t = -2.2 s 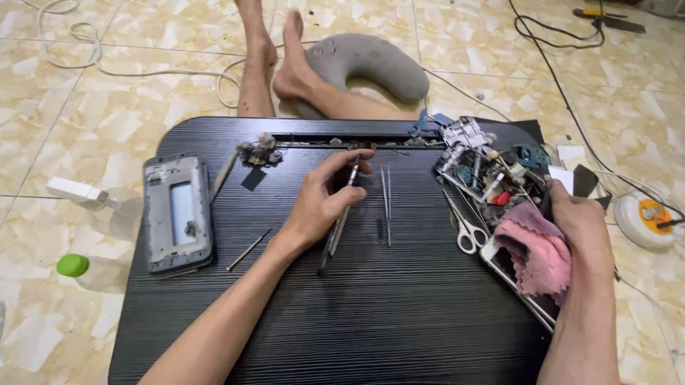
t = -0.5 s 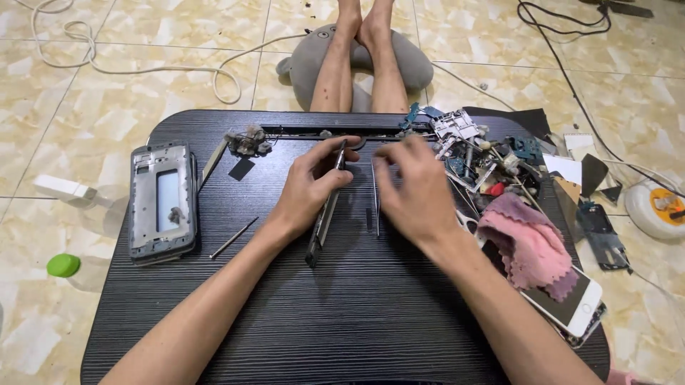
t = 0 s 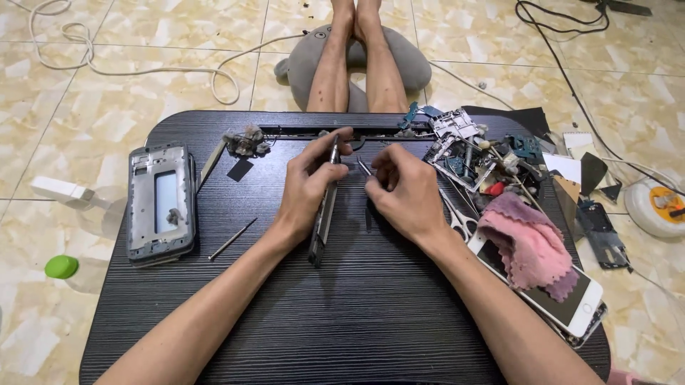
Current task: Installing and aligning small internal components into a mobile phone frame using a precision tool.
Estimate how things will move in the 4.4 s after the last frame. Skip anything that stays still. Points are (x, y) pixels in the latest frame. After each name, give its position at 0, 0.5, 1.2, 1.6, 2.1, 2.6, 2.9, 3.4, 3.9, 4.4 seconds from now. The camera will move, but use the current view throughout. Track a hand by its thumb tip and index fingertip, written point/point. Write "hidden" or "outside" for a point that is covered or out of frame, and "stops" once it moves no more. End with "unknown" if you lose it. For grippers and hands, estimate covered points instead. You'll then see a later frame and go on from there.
dark phone chassis with metal plate: (325, 201) (324, 184) (326, 182) (338, 188) (342, 183) (356, 189) (350, 186) (337, 184) (339, 120) (317, 122)
metal tweezers: (377, 184) (386, 155) (393, 150) (393, 171) (400, 165) (401, 168) (401, 167) (406, 158) (412, 167) (387, 172)
left hand: (346, 169)/(353, 131) (328, 137)/(338, 110) (316, 123)/(350, 120) (321, 134)/(351, 123) (312, 123)/(356, 122) (318, 132)/(358, 143) (321, 135)/(351, 132) (337, 133)/(372, 150) (351, 140)/(341, 128) (333, 137)/(325, 144)
right hand: (370, 182)/(373, 169) (385, 161)/(370, 152) (371, 150)/(373, 130) (369, 160)/(361, 154) (369, 157)/(373, 147) (372, 158)/(376, 150) (370, 159)/(376, 151) (378, 141)/(381, 139) (379, 146)/(394, 144) (360, 167)/(369, 157)

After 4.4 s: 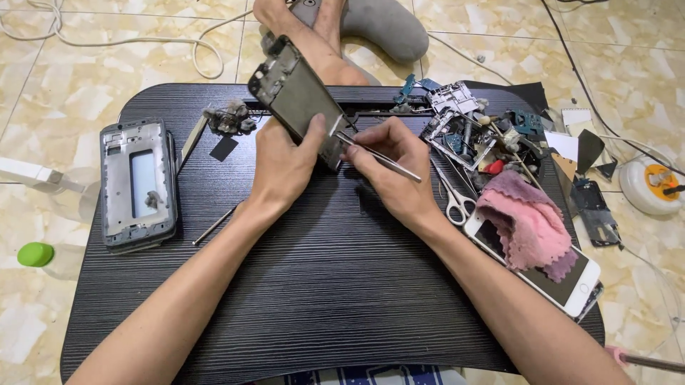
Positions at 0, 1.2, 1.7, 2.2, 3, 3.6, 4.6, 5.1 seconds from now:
dark phone chassis with metal plate: (304, 103) (318, 92) (320, 88) stops
metal tweezers: (379, 157) (383, 161) (383, 161) (391, 150) stops
left hand: (321, 119)/(313, 127) (330, 111)/(333, 117) (334, 124)/(335, 121) (335, 148)/(329, 114) stops
right hand: (350, 151)/(360, 141) (354, 152)/(358, 150) (352, 155)/(357, 148) (367, 140)/(370, 128) (364, 143)/(366, 137) stops

